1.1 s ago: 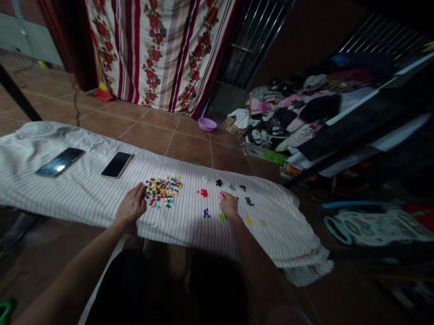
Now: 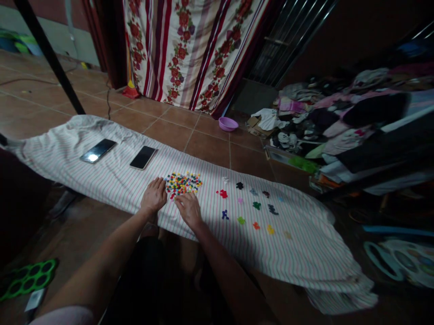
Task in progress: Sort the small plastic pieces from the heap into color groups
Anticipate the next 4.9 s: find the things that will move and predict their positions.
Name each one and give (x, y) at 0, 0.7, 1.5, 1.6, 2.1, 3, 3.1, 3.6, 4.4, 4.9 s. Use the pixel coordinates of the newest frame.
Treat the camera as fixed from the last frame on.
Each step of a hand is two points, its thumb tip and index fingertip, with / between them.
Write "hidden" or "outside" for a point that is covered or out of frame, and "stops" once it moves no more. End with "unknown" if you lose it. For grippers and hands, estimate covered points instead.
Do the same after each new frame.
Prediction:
small pink plastic piece: hidden hidden (192, 191) (198, 191) (237, 198) (242, 201) (242, 201) hidden hidden hidden
right hand: (176, 201)/(175, 200) (174, 199)/(174, 197) (194, 195)/(190, 192) (200, 196)/(196, 193) (239, 200)/(235, 196) (247, 205)/(242, 201) (247, 205)/(243, 201) (243, 198)/(238, 192) (185, 194)/(180, 191) (187, 191)/(183, 191)

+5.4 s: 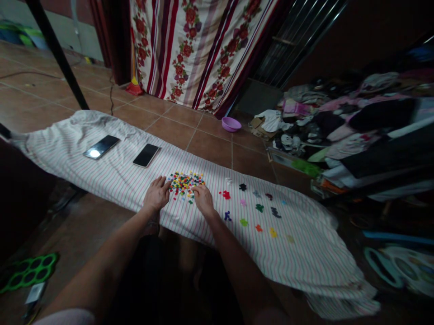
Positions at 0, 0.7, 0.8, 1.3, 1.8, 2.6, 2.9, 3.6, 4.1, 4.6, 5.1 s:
small red plastic piece: hidden hidden (174, 196) (182, 194) (224, 193) (225, 193) hidden hidden hidden hidden hidden
right hand: (196, 191)/(189, 190) (174, 198)/(172, 197) (173, 200)/(172, 198) (182, 197)/(179, 195) (225, 193)/(221, 191) (228, 196)/(224, 193) (224, 194)/(219, 192) (197, 186)/(191, 183) (203, 183)/(200, 178) (206, 186)/(202, 183) (206, 186)/(202, 182)

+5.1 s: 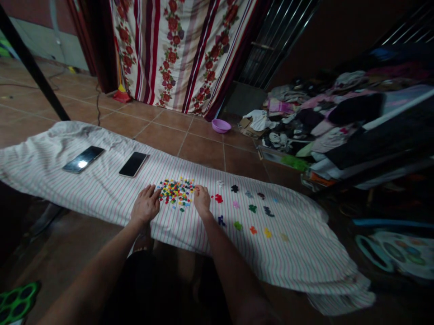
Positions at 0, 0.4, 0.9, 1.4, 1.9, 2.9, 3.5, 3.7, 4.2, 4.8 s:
small orange plastic piece: (195, 188) (195, 189) (197, 190) (226, 204) (254, 225) (250, 224) hidden hidden hidden hidden
small light blue plastic piece: hidden hidden hidden hidden hidden hidden (189, 203) (188, 204) (191, 204) (233, 204)
right hand: (197, 190)/(194, 187) (196, 192)/(194, 190) (197, 192)/(196, 190) (227, 207)/(224, 203) (256, 229)/(251, 223) (252, 226)/(246, 221) (192, 206)/(189, 202) (190, 205)/(187, 203) (194, 207)/(191, 204) (233, 207)/(229, 203)

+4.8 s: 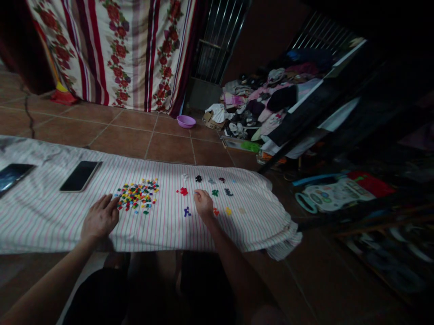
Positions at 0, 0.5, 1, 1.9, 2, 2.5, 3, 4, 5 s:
small light blue plastic piece: (196, 192) (230, 188) (239, 184) (235, 182) (236, 182) hidden hidden hidden hidden
right hand: (196, 195)/(193, 192) (232, 189)/(230, 187) (241, 186)/(239, 184) (237, 185)/(234, 179) (239, 186)/(236, 181) (234, 190)/(229, 187) (206, 191)/(201, 189) (153, 208)/(147, 206) (163, 206)/(155, 205)

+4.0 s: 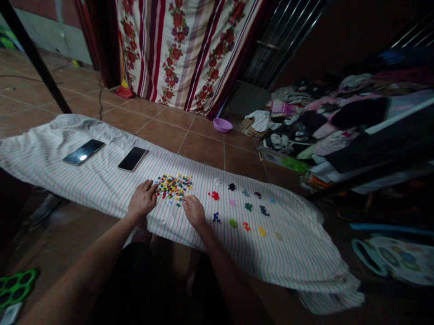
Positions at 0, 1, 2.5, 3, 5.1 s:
small light blue plastic piece: (182, 200) (190, 200) (247, 209) (260, 213) (273, 202)
right hand: (185, 203)/(180, 200) (194, 205)/(187, 201) (249, 214)/(243, 209) (263, 219)/(257, 213) (272, 203)/(268, 199)

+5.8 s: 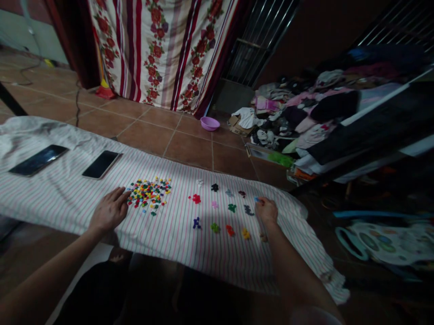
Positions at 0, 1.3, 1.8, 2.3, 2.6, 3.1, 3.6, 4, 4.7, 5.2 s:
small light blue plastic piece: hidden (144, 211) (144, 211) (144, 211) (144, 211) (144, 212) (143, 211) (153, 212) (222, 207) (260, 204)
right hand: (259, 203)/(256, 200) (163, 259)/(158, 259) unknown

